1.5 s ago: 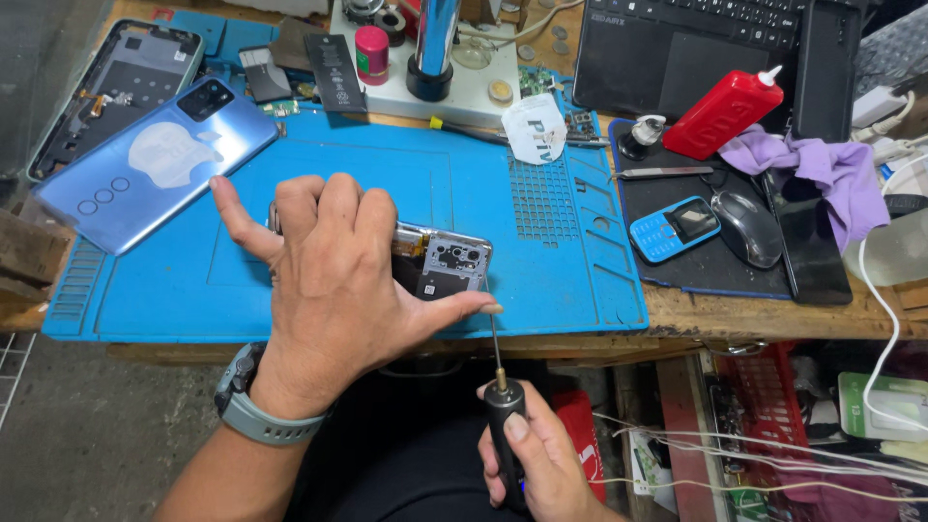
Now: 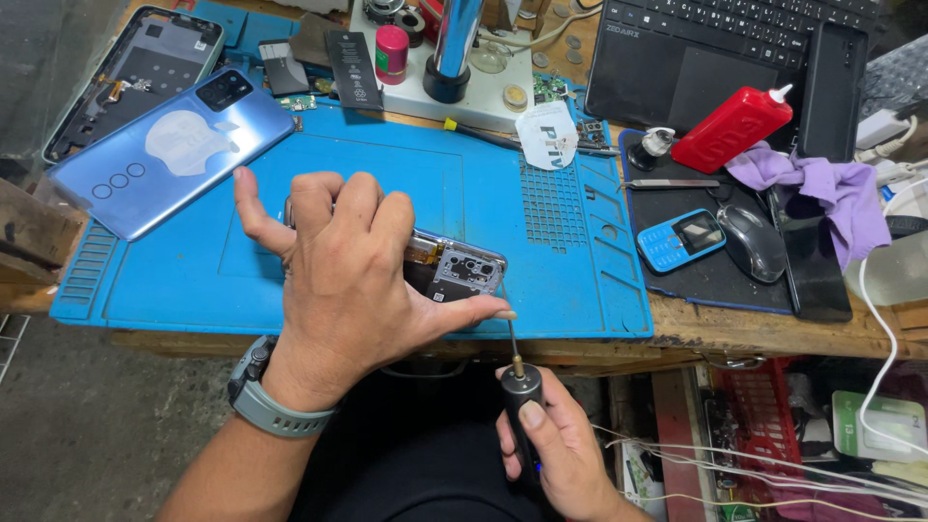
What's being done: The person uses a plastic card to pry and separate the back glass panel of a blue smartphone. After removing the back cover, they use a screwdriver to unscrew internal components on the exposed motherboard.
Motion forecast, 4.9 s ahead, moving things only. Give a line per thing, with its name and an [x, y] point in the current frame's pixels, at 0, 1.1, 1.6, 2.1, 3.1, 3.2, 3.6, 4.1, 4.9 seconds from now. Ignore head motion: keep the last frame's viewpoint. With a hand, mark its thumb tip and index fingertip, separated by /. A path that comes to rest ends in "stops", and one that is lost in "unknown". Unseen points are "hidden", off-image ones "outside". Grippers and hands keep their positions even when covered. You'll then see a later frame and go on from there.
opened smartphone with exposed battery: [416, 257] [420, 259] [428, 258] [394, 257] stops
black electric rotary tool with metal rod: [523, 406] [572, 384] [631, 373] [633, 362] [636, 347] [636, 344] stops
left hand: [511, 307]/[393, 249] [518, 300]/[399, 251] [506, 316]/[415, 227] [527, 373]/[496, 294] [548, 412]/[506, 311] [547, 411]/[507, 309] [544, 407]/[510, 315] [544, 399]/[512, 318] [541, 398]/[512, 319]
right hand: [529, 407]/[502, 376] [563, 394]/[567, 353] [612, 390]/[628, 327] [616, 382]/[627, 318] [615, 368]/[632, 302] [614, 368]/[631, 300] [614, 365]/[629, 297] [616, 360]/[628, 293] [622, 360]/[632, 294]

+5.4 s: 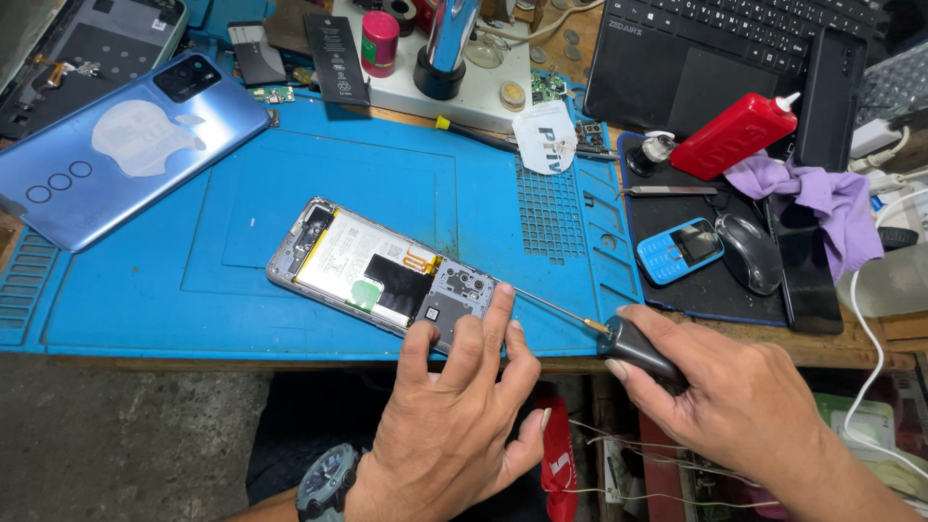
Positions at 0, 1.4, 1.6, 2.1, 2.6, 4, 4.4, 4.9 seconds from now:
black electric rotary tool with metal rod: [637, 348] [623, 336] [625, 338] [619, 332] [617, 327] [598, 318] [604, 312] [640, 490]
left hand: [535, 415]/[508, 338] [532, 418]/[504, 342] [531, 419]/[505, 340] [531, 416]/[505, 339] [534, 413]/[507, 337] [533, 415]/[505, 336] [529, 414]/[507, 343] [461, 504]/[427, 510]
right hand: [618, 372]/[628, 304] [608, 359]/[615, 295] [603, 359]/[611, 293] [596, 353]/[604, 288] [595, 350]/[603, 285] [576, 342]/[580, 274] [589, 344]/[596, 276] [662, 504]/[629, 426]

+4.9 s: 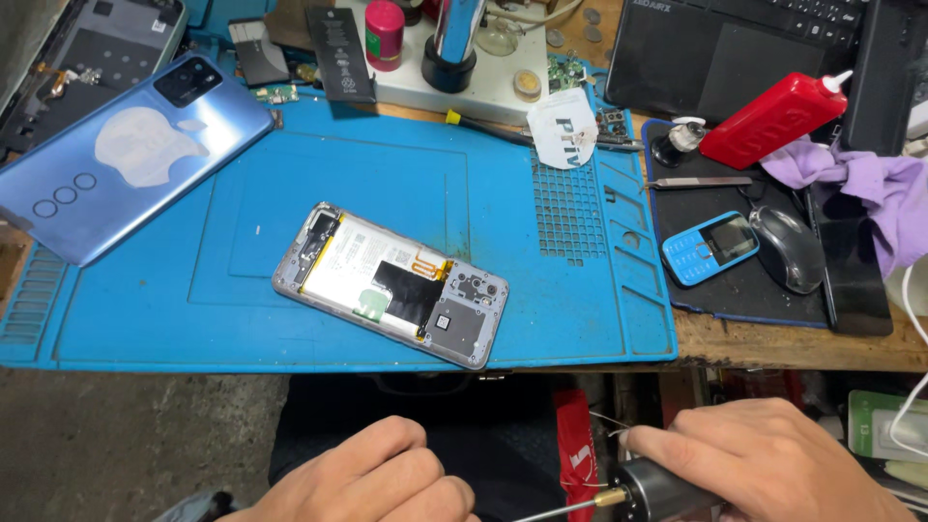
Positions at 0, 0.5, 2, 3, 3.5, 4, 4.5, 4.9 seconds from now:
opened smartphone with exposed battery: [390, 286] [390, 286] [454, 242] [439, 263] stops
black electric rotary tool with metal rod: [655, 493] [651, 509] [675, 379] [679, 401] [670, 407] [666, 404] [663, 400] [663, 395]
left hand: [467, 509]/[432, 513] [447, 517]/[432, 517] [464, 307]/[492, 149] [548, 439]/[565, 365] [510, 357]/[507, 236] [540, 410]/[539, 313] [538, 409]/[535, 315] [536, 400]/[531, 310]
right hand: [679, 508]/[645, 426] outside/[650, 462] [689, 399]/[631, 340] [662, 426]/[675, 352] [656, 435]/[663, 355] [655, 429]/[660, 352] [641, 429]/[655, 346] [645, 422]/[653, 342]

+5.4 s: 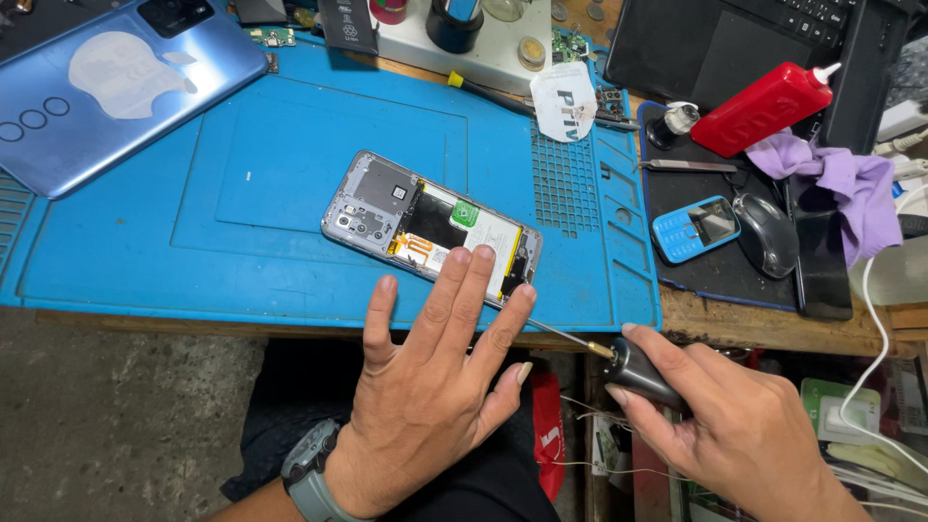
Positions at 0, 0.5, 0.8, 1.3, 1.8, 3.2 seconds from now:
left hand: [522, 374]/[525, 288] [522, 372]/[527, 290] [522, 371]/[526, 289] [520, 370]/[528, 293] [510, 371]/[527, 295] [492, 326]/[420, 181]

